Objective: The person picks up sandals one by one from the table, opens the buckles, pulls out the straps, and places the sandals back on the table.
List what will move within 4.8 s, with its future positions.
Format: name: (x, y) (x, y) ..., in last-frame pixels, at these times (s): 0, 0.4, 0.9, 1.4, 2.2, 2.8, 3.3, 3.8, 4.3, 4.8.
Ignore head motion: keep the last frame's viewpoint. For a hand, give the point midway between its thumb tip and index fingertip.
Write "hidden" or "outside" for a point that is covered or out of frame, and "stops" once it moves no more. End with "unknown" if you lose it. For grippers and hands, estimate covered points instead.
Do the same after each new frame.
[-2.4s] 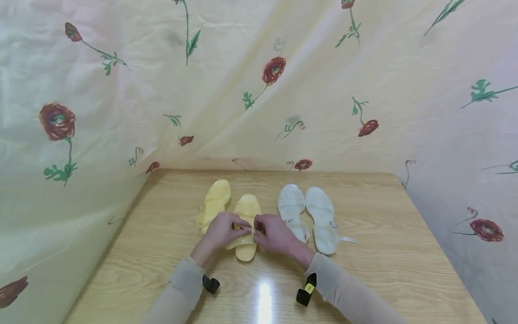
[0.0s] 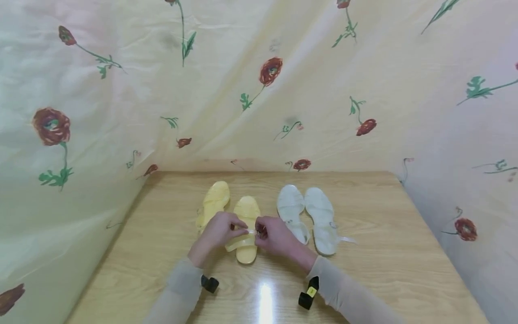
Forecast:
yellow sandal: (247, 229) (247, 229) (247, 229) (248, 229) (244, 214) (241, 204) stops
left hand: (257, 230) (261, 232) (253, 230) (257, 224) (257, 235) (254, 227) (292, 221) (293, 225) (296, 224) (298, 224)
right hand: (267, 236) (267, 235) (268, 235) (279, 218) (315, 224) (318, 222) (309, 218) (295, 221) (301, 222) (302, 223)

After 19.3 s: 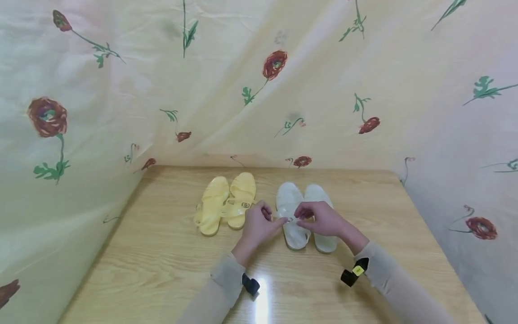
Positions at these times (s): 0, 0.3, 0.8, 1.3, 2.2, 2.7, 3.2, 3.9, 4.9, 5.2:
left hand: (288, 218) (295, 214) (303, 220) (300, 219) stops

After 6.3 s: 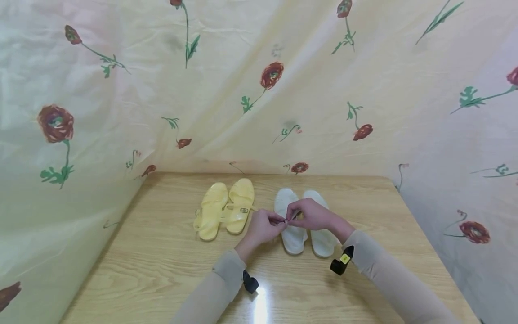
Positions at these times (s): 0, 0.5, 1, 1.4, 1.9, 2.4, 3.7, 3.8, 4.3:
white sandal: (290, 221) (290, 221) (290, 220) (289, 221) (290, 220) (289, 221) (290, 220) (287, 218) (272, 205)
left hand: (295, 223) (295, 224) (293, 224) (292, 225) (294, 224) (293, 225) (288, 215) (287, 212) (274, 195)
right hand: (296, 223) (297, 225) (295, 225) (298, 226) (297, 224) (301, 224) (298, 220) (296, 218) (281, 205)

